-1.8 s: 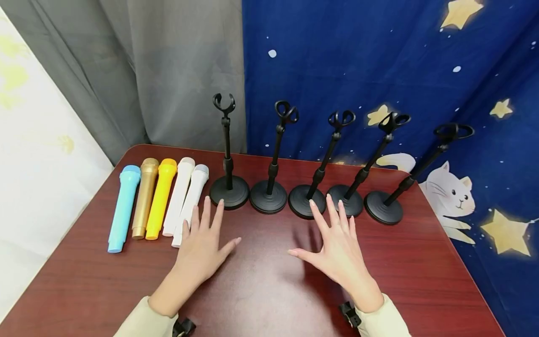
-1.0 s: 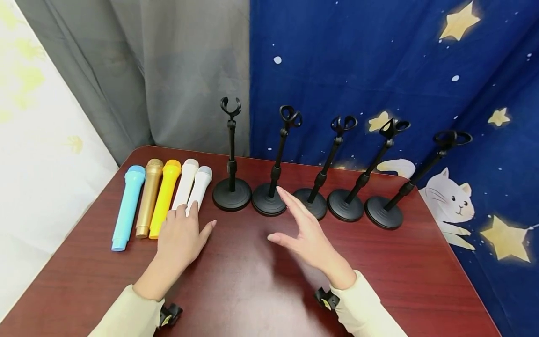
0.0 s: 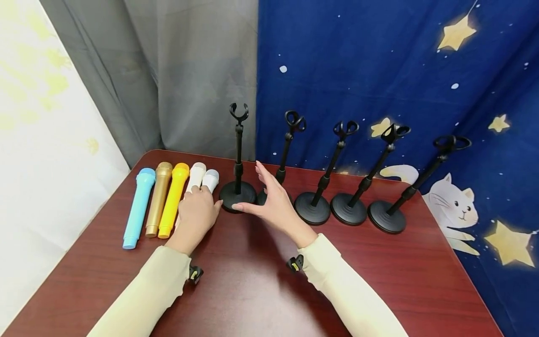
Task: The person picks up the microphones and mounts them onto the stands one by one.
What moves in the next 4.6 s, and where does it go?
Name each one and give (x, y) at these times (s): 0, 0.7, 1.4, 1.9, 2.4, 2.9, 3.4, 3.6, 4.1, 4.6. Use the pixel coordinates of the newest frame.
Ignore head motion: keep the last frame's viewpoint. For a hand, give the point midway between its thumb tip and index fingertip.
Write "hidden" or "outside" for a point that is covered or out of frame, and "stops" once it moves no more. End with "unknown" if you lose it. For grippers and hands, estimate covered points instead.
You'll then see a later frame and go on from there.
white microphone: (206, 187) (212, 181) (212, 182) (206, 175) (205, 150) (208, 118) (226, 101) (235, 104) (266, 118) (275, 126)
black microphone stand: (238, 168) (238, 168) (239, 167) (238, 164) (238, 165) (238, 171) (243, 183) (247, 189) (260, 200) (261, 200)
left hand: (206, 200) (206, 193) (203, 195) (195, 178) (194, 147) (198, 112) (219, 101) (232, 103) (263, 121) (278, 140)
right hand: (241, 182) (233, 164) (229, 158) (228, 161) (227, 164) (227, 173) (231, 185) (236, 192) (247, 203) (250, 203)

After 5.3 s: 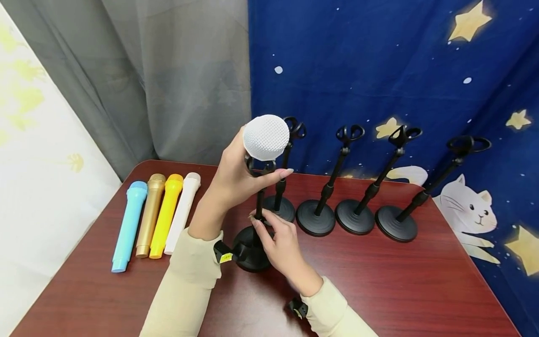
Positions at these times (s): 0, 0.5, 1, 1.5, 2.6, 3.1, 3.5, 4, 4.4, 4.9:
white microphone: (264, 146) (264, 143) (272, 160) (257, 147) (260, 152) stops
left hand: (273, 149) (272, 149) (275, 158) (273, 156) (265, 223) (264, 225) unknown
right hand: (246, 217) (247, 218) (247, 217) (246, 218) (245, 248) (244, 249) (246, 251) (247, 252) (246, 250) (247, 247)

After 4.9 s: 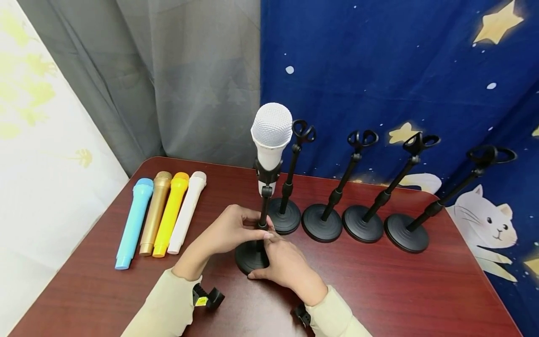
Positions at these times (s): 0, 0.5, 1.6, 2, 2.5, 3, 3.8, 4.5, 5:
white microphone: (269, 155) (271, 154) (268, 189) stops
left hand: (267, 234) (267, 230) (265, 229) (264, 223) (265, 223) (264, 224) (263, 226) (251, 252) (247, 259)

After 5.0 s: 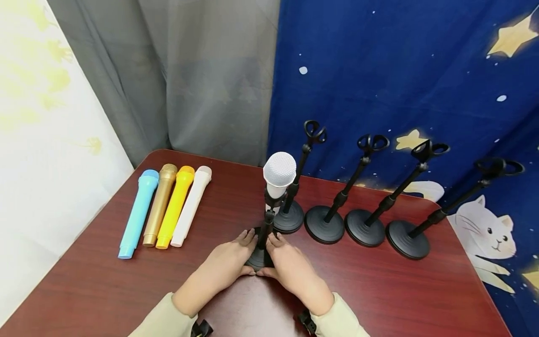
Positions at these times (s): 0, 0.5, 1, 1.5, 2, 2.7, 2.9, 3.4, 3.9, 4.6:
white microphone: (276, 187) (258, 174) (251, 150) (255, 132) (257, 130) stops
black microphone stand: (267, 227) (252, 215) (246, 190) (249, 168) stops
cream white microphone: (191, 205) (191, 205) (191, 205) (191, 205) (191, 205) (191, 205) (191, 205) (191, 205) (201, 195) (208, 215)
left hand: (250, 256) (238, 244) (233, 220) (236, 198) (237, 197) (212, 209) (195, 209) (195, 199) (197, 194) (202, 195)
right hand: (257, 257) (244, 243) (238, 219) (240, 198) (245, 197) (278, 205) (295, 203) (303, 199) (292, 192) (288, 180)

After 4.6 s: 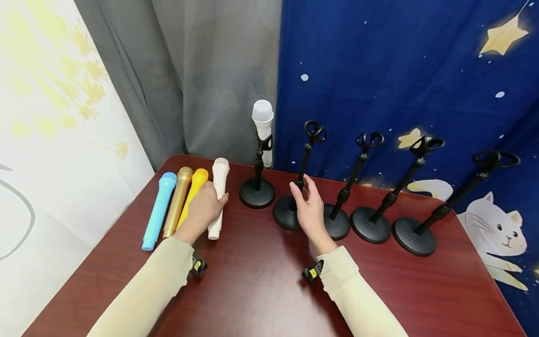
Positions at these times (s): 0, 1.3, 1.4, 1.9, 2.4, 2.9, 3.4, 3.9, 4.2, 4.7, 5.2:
cream white microphone: (217, 198) (255, 164) (255, 161) (267, 137) (300, 123) (316, 137) (318, 142) (315, 157) (314, 152) (311, 144) (323, 146)
black microphone stand: (300, 184) (298, 202) (297, 206) (296, 214) stops
left hand: (214, 194) (265, 181) (267, 177) (272, 146) (304, 126) (319, 155) (318, 158) (317, 159) (319, 160) (318, 163) (294, 154)
right hand: (292, 178) (284, 206) (283, 209) (280, 215) (279, 214) (276, 214) (278, 215) (278, 214) (278, 214) (277, 214) (271, 219)

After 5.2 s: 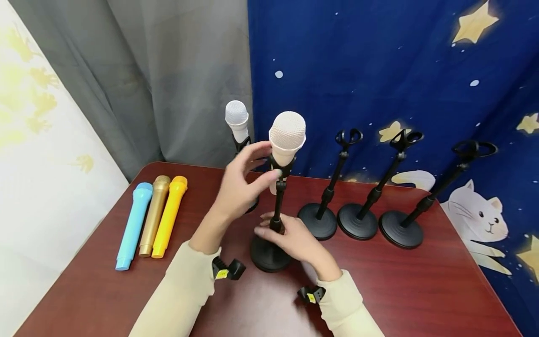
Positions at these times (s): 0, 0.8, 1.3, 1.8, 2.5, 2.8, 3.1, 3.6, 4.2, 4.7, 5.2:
cream white microphone: (284, 154) (285, 157) (285, 158) (285, 157) (284, 157) (284, 156) (285, 156) (284, 155) (283, 155) (280, 189) (280, 190)
left hand: (270, 157) (280, 215) (277, 226) (277, 229) (278, 229) (280, 225) (281, 223) (280, 221) stops
right hand: (253, 226) (262, 253) (263, 249) (266, 251) (266, 250) (265, 250) (266, 250) (265, 247) (265, 251) stops

